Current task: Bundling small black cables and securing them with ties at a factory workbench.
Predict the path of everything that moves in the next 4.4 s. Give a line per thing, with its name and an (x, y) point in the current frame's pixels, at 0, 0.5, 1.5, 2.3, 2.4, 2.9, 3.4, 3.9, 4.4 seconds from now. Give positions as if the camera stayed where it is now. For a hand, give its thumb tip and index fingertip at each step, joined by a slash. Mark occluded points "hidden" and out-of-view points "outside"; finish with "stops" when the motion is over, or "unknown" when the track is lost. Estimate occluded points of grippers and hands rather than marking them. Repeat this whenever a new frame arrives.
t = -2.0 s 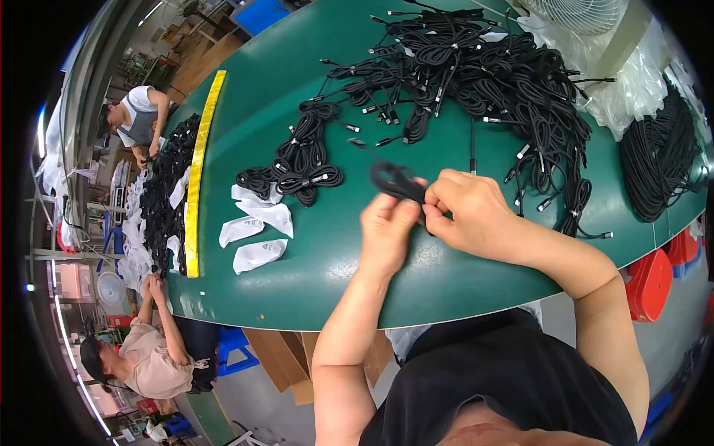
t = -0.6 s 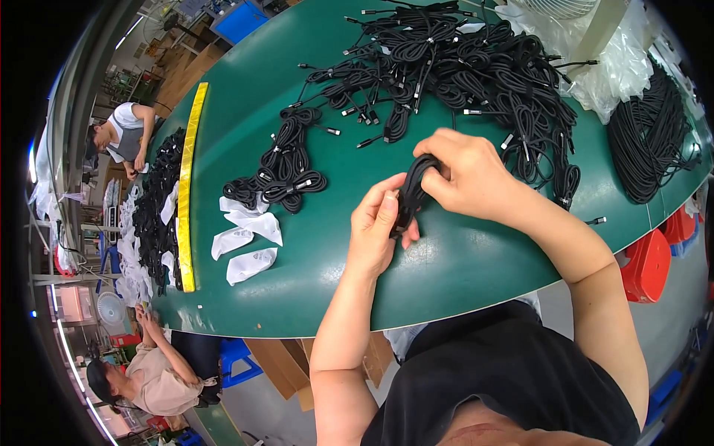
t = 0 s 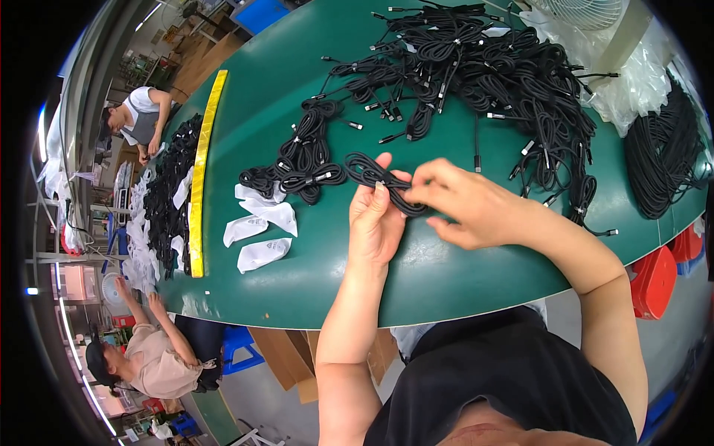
coiled black cable: (386, 184) (403, 192) (425, 212) hidden hidden hidden hidden hidden hidden
coiled black cable: (419, 119) (419, 119) (419, 119) (419, 119) (419, 119) (427, 152) (430, 117) (432, 176) (359, 156)
left hand: (380, 186)/(390, 160) (419, 207)/(413, 173) (410, 194)/(444, 199) (330, 178)/(358, 167) (315, 268)/(325, 234) (350, 441)/(319, 433) (393, 441)/(374, 443) (396, 158)/(439, 156) (343, 159)/(359, 141)
right hand: (430, 221)/(417, 200) (433, 210)/(438, 202) (426, 172)/(424, 161) (436, 158)/(434, 139) (434, 155)/(431, 131) (422, 179)/(435, 156) (458, 123)/(439, 87) (463, 148)/(430, 113) (410, 185)/(419, 178)

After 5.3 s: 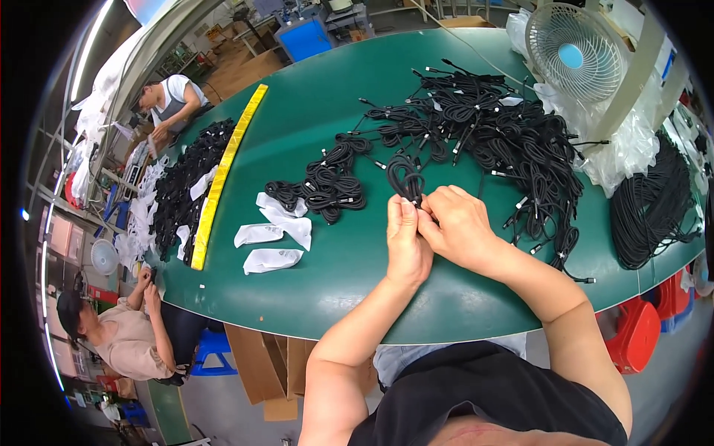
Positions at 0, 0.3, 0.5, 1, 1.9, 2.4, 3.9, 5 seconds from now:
coiled black cable: (408, 190) (402, 191) (412, 191) (454, 188) (406, 197) (413, 195) (364, 166) hidden
left hand: (405, 201)/(414, 197) (393, 197)/(404, 194) (402, 200)/(415, 192) (446, 218)/(434, 188) (401, 198)/(397, 175) (420, 203)/(419, 192) (341, 178)/(357, 171) (370, 185)/(377, 177)
right hand: (421, 216)/(430, 210) (424, 215)/(435, 211) (424, 216)/(431, 204) (478, 165)/(470, 144) (440, 208)/(444, 202) (436, 212)/(444, 208) (441, 175)/(439, 164) (417, 180)/(412, 163)

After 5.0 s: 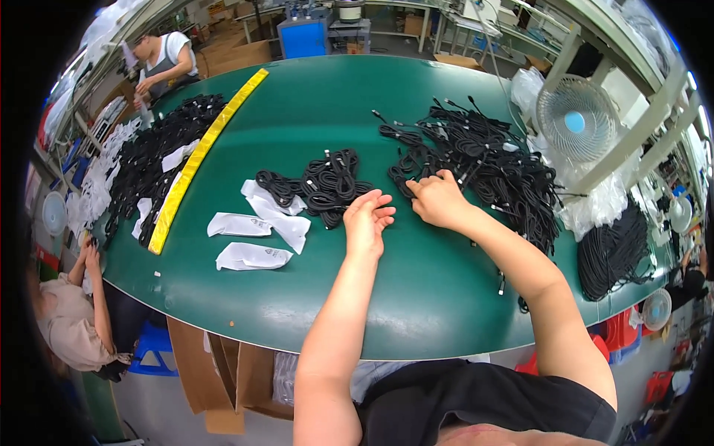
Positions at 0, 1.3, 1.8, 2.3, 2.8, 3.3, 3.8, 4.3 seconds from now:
coiled black cable: (405, 178) (447, 226) (450, 220) (440, 214) (454, 228) (457, 206) (441, 212) (447, 220)
left hand: (373, 197)/(378, 191) (459, 239)/(456, 213) (446, 229)/(448, 225) (431, 214)/(436, 215) (457, 232)/(454, 228) (433, 226)/(435, 200) (432, 214)/(430, 200) (441, 223)/(446, 218)
right hand: (417, 202)/(412, 185) (469, 232)/(467, 239) (462, 242)/(466, 236) (463, 239)/(471, 234) (484, 227)/(489, 206) (478, 230)/(483, 213) (470, 240)/(472, 228) (466, 235)/(470, 224)

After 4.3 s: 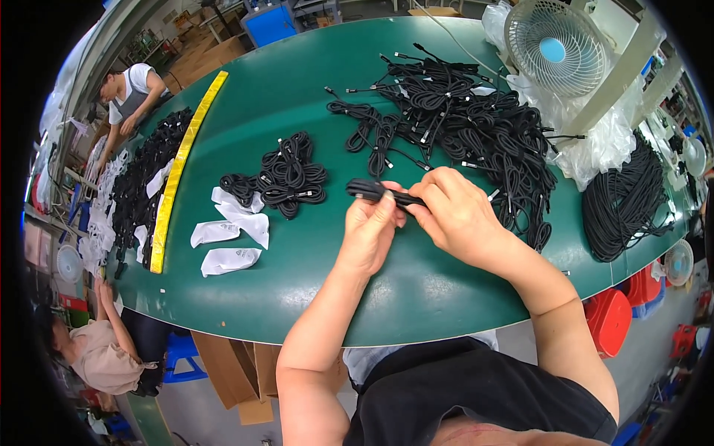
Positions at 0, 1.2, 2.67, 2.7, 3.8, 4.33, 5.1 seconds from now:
coiled black cable: (385, 195) (411, 227) (334, 149) (340, 149) stops
coiled black cable: (382, 146) (382, 146) (382, 146) (382, 146) (391, 186) (391, 188) (379, 195)
left hand: (389, 197)/(398, 189) (406, 223)/(432, 219) (346, 180)/(346, 170) (348, 181)/(347, 172) (392, 196)/(394, 183) (382, 189)/(394, 182) (368, 189)/(388, 179)
right hand: (422, 205)/(421, 194) (429, 217)/(412, 185) (384, 214)/(375, 185) (383, 213)/(374, 187) (410, 203)/(413, 198) (412, 201)/(419, 178) (398, 219)/(399, 197)

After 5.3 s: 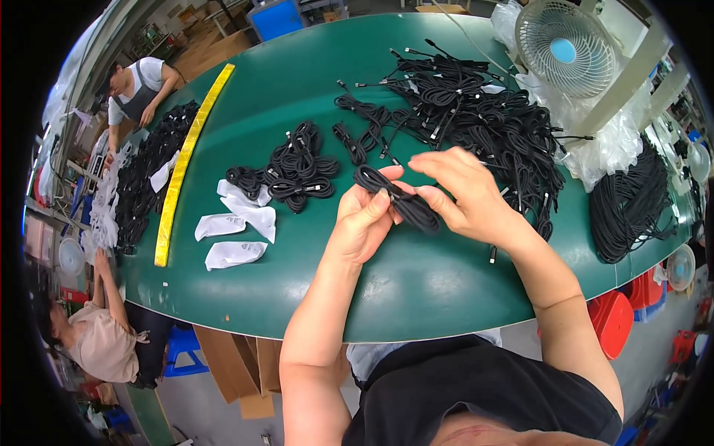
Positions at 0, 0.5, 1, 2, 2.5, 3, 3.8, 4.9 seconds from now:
coiled black cable: (396, 198) (393, 192) (385, 184) (320, 168) (297, 187) hidden hidden hidden
bunch of black cables: hidden hidden hidden (451, 82) (451, 82) (447, 94) (461, 96) (479, 103)
white plastic sleeves: (492, 89) (492, 89) (492, 89) (492, 89) (492, 89) (492, 89) (445, 63) (494, 84)
left hand: (380, 188)/(395, 171) (395, 191)/(393, 171) (384, 187)/(382, 165) (288, 183)/(311, 172) (337, 186)/(360, 178) (380, 80)/(380, 76) (416, 81)/(407, 85) (465, 99)/(466, 95)
right hand: (420, 195)/(420, 171) (419, 206)/(427, 200) (420, 203)/(422, 191) (420, 193)/(420, 166) (395, 105)/(399, 60) (438, 86)/(447, 78) (430, 95)/(432, 87) (449, 96)/(450, 95)

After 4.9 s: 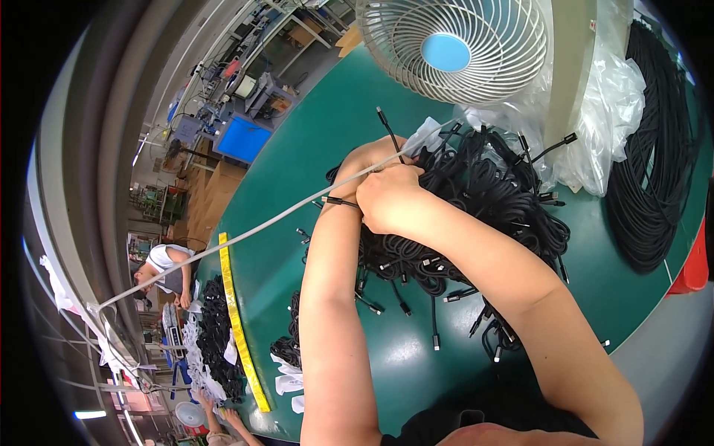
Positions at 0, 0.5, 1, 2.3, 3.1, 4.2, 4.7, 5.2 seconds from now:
bunch of black cables: (418, 184) (414, 181) (392, 210) hidden hidden hidden hidden hidden
white plastic sleeves: (423, 137) (417, 139) (267, 215) (276, 321) stops
coiled black cable: hidden hidden hidden (343, 293) (363, 409) (361, 363) (362, 372) (397, 399)
left hand: (409, 172)/(411, 159) (405, 161)/(396, 169) (264, 212)/(262, 204) (380, 387)/(367, 380) (340, 392)/(372, 381) (366, 363)/(359, 346) (359, 374)/(363, 356) (412, 403)/(403, 384)
right hand: (380, 212)/(384, 200) (380, 215)/(388, 205) (385, 208)/(391, 195) (356, 280)/(354, 272) (380, 411)/(377, 402) (383, 366)/(386, 362) (390, 377)/(393, 371) (405, 423)/(403, 416)

